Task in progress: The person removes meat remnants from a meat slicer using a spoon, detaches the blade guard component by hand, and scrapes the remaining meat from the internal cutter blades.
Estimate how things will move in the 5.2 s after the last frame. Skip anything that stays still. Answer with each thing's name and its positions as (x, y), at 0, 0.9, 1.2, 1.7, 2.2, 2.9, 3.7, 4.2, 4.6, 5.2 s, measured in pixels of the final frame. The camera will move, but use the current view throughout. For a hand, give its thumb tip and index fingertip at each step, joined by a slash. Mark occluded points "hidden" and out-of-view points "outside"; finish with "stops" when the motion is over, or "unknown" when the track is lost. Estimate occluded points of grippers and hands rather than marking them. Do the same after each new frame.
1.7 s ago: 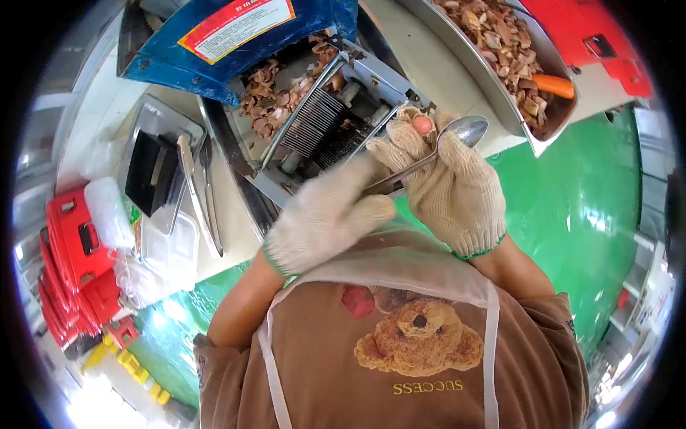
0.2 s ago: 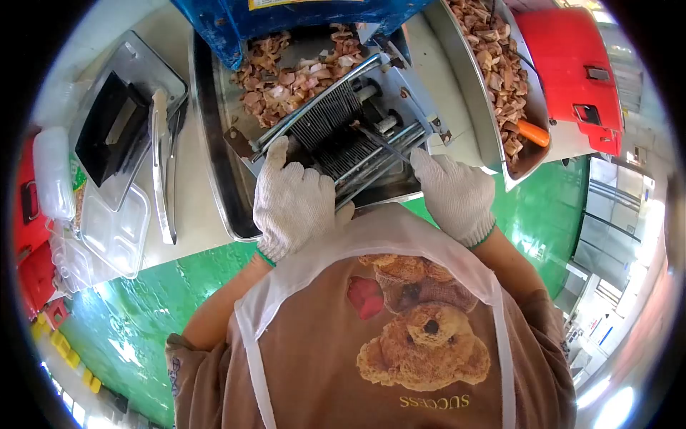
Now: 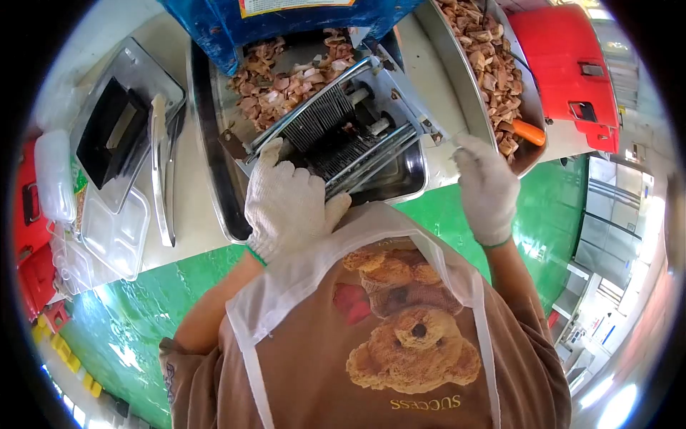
metal spoon: (388, 130) (417, 74) (413, 76) (419, 55) (388, 63) (391, 68) hidden hidden (438, 114) (395, 91)
slicer cutter assembly with blade rollers: (338, 134) (353, 124) (353, 123) (366, 132) (336, 131) (335, 130) (331, 132) (328, 131) (333, 131) (326, 134)
left hand: (335, 206)/(308, 194) (346, 186)/(333, 182) (366, 181)/(364, 173) (332, 111)/(328, 81) (344, 187)/(319, 192) (330, 183)/(302, 190) (333, 184)/(314, 193) (329, 186)/(309, 191) (331, 200)/(322, 173) (328, 198)/(319, 181)
right hand: (461, 153)/(458, 136) (443, 100)/(429, 101) (442, 100)/(427, 98) (446, 90)/(435, 82) (420, 96)/(412, 88) (420, 101)/(415, 92) (405, 136)/(401, 129) (411, 113)/(404, 110) (430, 132)/(441, 125) (433, 108)/(421, 92)

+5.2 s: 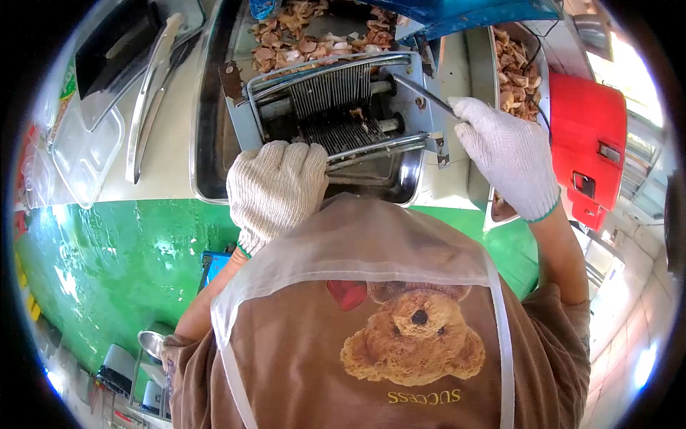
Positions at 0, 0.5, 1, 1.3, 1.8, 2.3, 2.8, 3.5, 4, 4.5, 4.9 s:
metal spoon: (431, 98) (466, 76) (447, 66) (440, 69) (431, 74) (422, 79) hidden hidden hidden hidden hidden
slicer cutter assembly with blade rollers: (338, 114) (336, 118) (336, 118) (336, 118) (338, 116) (320, 109) (318, 113) (314, 110) (316, 112) (314, 119) (314, 118)
left hand: (317, 182)/(314, 161) (206, 155)/(206, 142) (206, 146)/(210, 131) (208, 133)/(216, 122) (260, 110)/(219, 76) (235, 87)/(209, 50) (235, 88)/(214, 51) (248, 70)/(210, 40) (239, 81)/(200, 41) (247, 59)/(212, 51) (260, 62)/(221, 45)
right hand: (464, 130)/(457, 110) (455, 103)/(449, 98) (438, 92)/(435, 91) (447, 94)/(443, 88) (428, 96)/(410, 96) (404, 94)/(388, 81) (388, 85)/(382, 72) (388, 70)/(371, 69) (406, 75)/(391, 68) (382, 105)/(371, 101) (388, 100)/(373, 101)

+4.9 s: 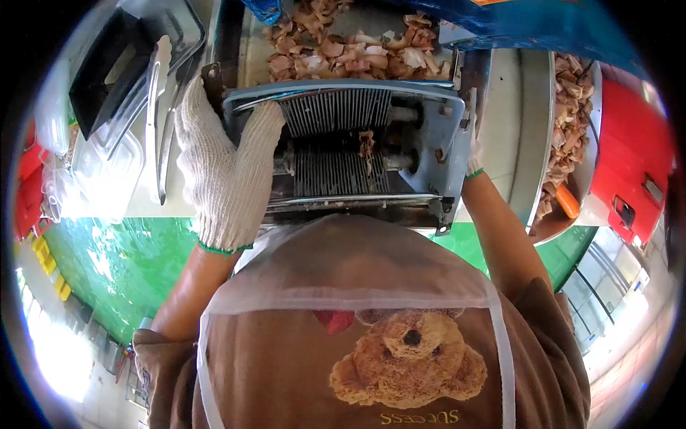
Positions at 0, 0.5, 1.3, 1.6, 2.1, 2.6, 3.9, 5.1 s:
metal spoon: hidden (458, 148) (395, 131) (398, 154) (403, 156) (420, 149) (325, 174) (454, 128)
slicer cutter assembly with blade rollers: (345, 145) (331, 164) (314, 155) (313, 156) (289, 158) (298, 162) (309, 168) (309, 159)
left hand: (267, 104)/(219, 78) (257, 107)/(230, 56) (266, 97)/(267, 65) (267, 98)/(270, 66) (264, 98)/(261, 75) (263, 96)/(265, 73) (257, 93)/(259, 69) (259, 90)/(260, 64)
right hand: (430, 110)/(413, 109) (504, 173)/(499, 154) (439, 154)/(440, 139) (433, 173)/(443, 171) (426, 195)/(425, 179) (433, 171)/(440, 178) (374, 176)/(388, 176) (415, 144)/(421, 131)

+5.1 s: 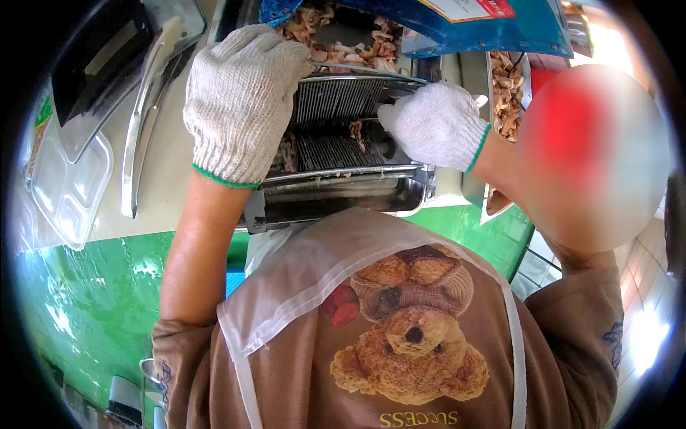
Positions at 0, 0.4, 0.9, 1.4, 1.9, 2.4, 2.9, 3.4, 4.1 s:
metal spoon: (429, 112) (377, 143) (431, 128) (440, 126) (351, 124) (415, 120) (395, 127) (372, 142) (391, 154)
right hand: (400, 126)/(402, 117) (402, 142)/(402, 138) (399, 135)/(406, 133) (403, 130)/(407, 129) (381, 131)/(387, 136) (385, 130)/(387, 123) (425, 132)/(424, 128) (395, 142)/(400, 140) (417, 138)/(420, 135)

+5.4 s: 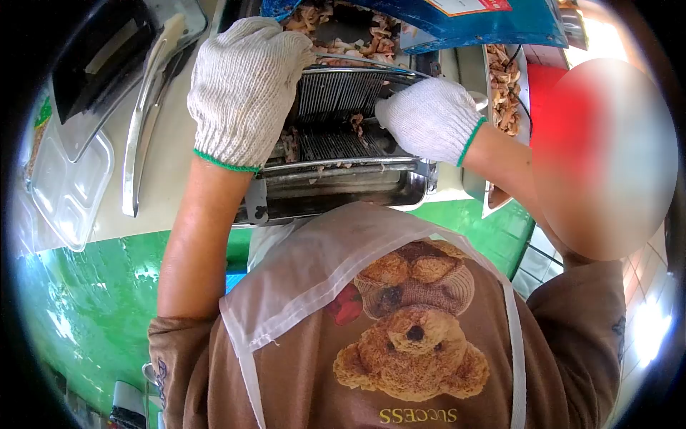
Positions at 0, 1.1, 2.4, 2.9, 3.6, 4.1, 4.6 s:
metal spoon: (429, 114) (378, 125) hidden hidden hidden hidden hidden
left hand: (296, 57)/(297, 39) (298, 55)/(302, 38) (300, 54)/(298, 39) (332, 62)/(315, 50) (337, 63)/(316, 53) (337, 60)/(321, 46) (330, 75)/(314, 56)
right hand: (399, 123)/(405, 120) (402, 130)/(406, 125) (458, 98)/(449, 73) (406, 115)/(393, 106) (391, 120)/(388, 95) (386, 122)/(385, 94) (373, 126)/(376, 99)

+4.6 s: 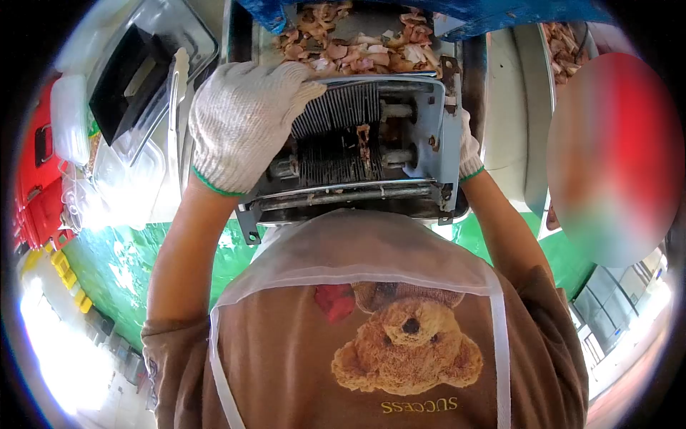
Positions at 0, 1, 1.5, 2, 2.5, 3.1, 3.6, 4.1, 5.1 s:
metal spoon: hidden (501, 168) hidden hidden hidden hidden hidden (570, 140) (400, 155)
slicer cutter assembly with blade rollers: (345, 142) (334, 143) (338, 141) (341, 146) (343, 150) (352, 138) (345, 146) (327, 158) (313, 159)
metal comb blade guard: (338, 104) (338, 104) (338, 104) (339, 104) (338, 109) (351, 98) (372, 60) (99, 207) (187, 218)
metal comb blade guard: (341, 177) (362, 166) (340, 183) stops
left hand: (314, 92)/(298, 72) (294, 178)/(295, 135) (297, 203)/(293, 177) (303, 103)/(279, 89) (316, 110)/(285, 101) (412, 97)/(384, 80) (418, 89)/(388, 51) (35, 152)/(45, 130) (247, 173)/(217, 119)
right hand: (412, 127)/(416, 96) (526, 99)/(513, 88) (428, 211)/(425, 193) (441, 134)/(458, 121) (429, 133)/(450, 128) (422, 130)/(447, 126) (420, 128)/(443, 124) (535, 109)/(520, 93) (428, 189)/(435, 174)

